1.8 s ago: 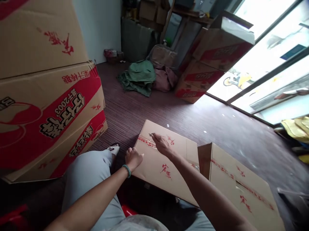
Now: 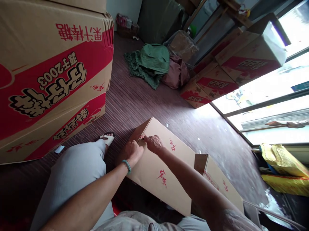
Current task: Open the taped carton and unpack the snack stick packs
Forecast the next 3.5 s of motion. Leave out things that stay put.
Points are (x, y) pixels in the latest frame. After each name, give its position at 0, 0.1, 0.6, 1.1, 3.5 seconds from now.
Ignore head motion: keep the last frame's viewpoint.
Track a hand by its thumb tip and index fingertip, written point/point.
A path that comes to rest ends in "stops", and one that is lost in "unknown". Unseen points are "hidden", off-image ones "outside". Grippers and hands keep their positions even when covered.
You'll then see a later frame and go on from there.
brown carton of snack stick packs: (162, 167) (163, 167) (161, 161) (158, 159) (156, 160)
small silver utility knife: (144, 138) (146, 142) (161, 153) (171, 162) (198, 176)
left hand: (139, 147)/(136, 145) (139, 148)/(137, 146) (142, 145)/(138, 144) (145, 144)/(138, 142) (150, 142)/(137, 142)
right hand: (148, 141)/(146, 141) (151, 144)/(149, 144) (167, 157)/(164, 156) (177, 166)/(174, 165) (197, 174)/(197, 181)

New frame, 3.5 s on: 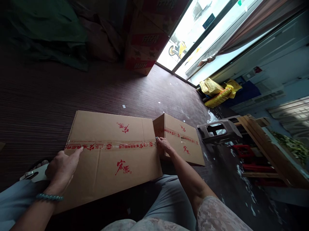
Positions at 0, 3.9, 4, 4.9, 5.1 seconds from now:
brown carton of snack stick packs: (113, 154) (91, 135) (92, 133) (107, 150) (106, 148)
small silver utility knife: (157, 139) (136, 128) (141, 115) (150, 154) (139, 147)
left hand: (83, 147)/(67, 157) (51, 121)/(18, 114) unknown
right hand: (157, 138)/(159, 143) (137, 131)/(133, 132) (143, 118)/(141, 118) (152, 154)/(150, 155) (144, 147)/(141, 147)

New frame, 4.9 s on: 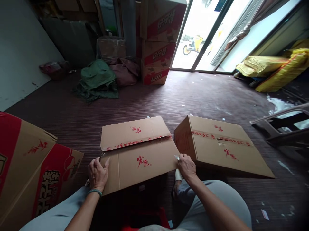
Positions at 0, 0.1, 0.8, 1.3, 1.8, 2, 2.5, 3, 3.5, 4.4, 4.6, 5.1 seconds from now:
brown carton of snack stick packs: (138, 154) (136, 152) (137, 140) (137, 142) (137, 143) (137, 141) (138, 141) (137, 143) (135, 144) (134, 144) (134, 142) (137, 146)
small silver utility knife: (178, 158) (165, 151) (140, 109) (144, 127) (146, 140) (157, 133) (154, 127) (151, 132) (151, 131) stops
left hand: (109, 159)/(100, 157) (119, 160)/(115, 159) (142, 152)/(138, 144) (143, 150)/(137, 143) (146, 153)/(138, 147) (147, 150)/(138, 147) (150, 146)/(140, 146) (151, 148)/(141, 150) (152, 150)/(144, 148) (149, 149)/(144, 150) (149, 150)/(143, 151) (149, 155)/(145, 158)
right hand: (180, 158)/(178, 160) (169, 150)/(166, 151) (141, 110)/(141, 111) (145, 127)/(143, 127) (148, 141)/(146, 141) (154, 133)/(155, 134) (148, 135)/(154, 131) (148, 139)/(153, 131) (147, 140)/(153, 131) (146, 141)/(152, 131) (147, 139)/(153, 129) (148, 139)/(155, 129)

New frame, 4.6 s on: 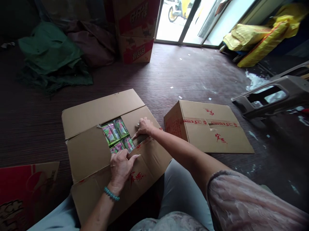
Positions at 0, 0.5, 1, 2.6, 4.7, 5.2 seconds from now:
brown carton of snack stick packs: (117, 148) (121, 153) (118, 151) (119, 152) (120, 193) (130, 176)
left hand: (137, 154)/(129, 159) (136, 166)/(131, 174) (133, 156)/(128, 160) (105, 158)/(90, 137) outside/(98, 218) unknown
right hand: (134, 139)/(140, 125) (135, 139)/(142, 124) (137, 142)/(150, 139) unknown

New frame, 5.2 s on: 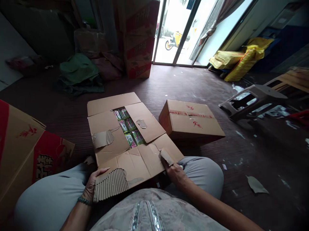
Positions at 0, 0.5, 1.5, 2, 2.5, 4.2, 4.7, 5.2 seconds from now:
brown carton of snack stick packs: (129, 138) (126, 131) (124, 125) (130, 126) (130, 126) (115, 131) (115, 127) (118, 126)
small silver utility knife: hidden (145, 172) (167, 131) (176, 115) (175, 117) (169, 119) hidden hidden
right hand: (171, 169)/(162, 159) (150, 167)/(145, 157) (142, 123)/(140, 125) (175, 113)/(176, 111) (175, 115)/(178, 113) (168, 117)/(171, 120) (155, 119)/(156, 124) (153, 120)/(152, 125)

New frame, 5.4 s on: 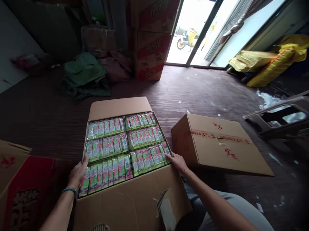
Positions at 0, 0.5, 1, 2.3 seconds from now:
small silver utility knife: hidden hidden (186, 166) (162, 198)
left hand: (87, 154)/(85, 160) (102, 215)/(93, 175) (91, 200)/(100, 177) (88, 207)/(96, 178)
right hand: (167, 153)/(166, 152) (170, 178)/(170, 150) (168, 163)/(168, 150) (144, 193)/(142, 192)

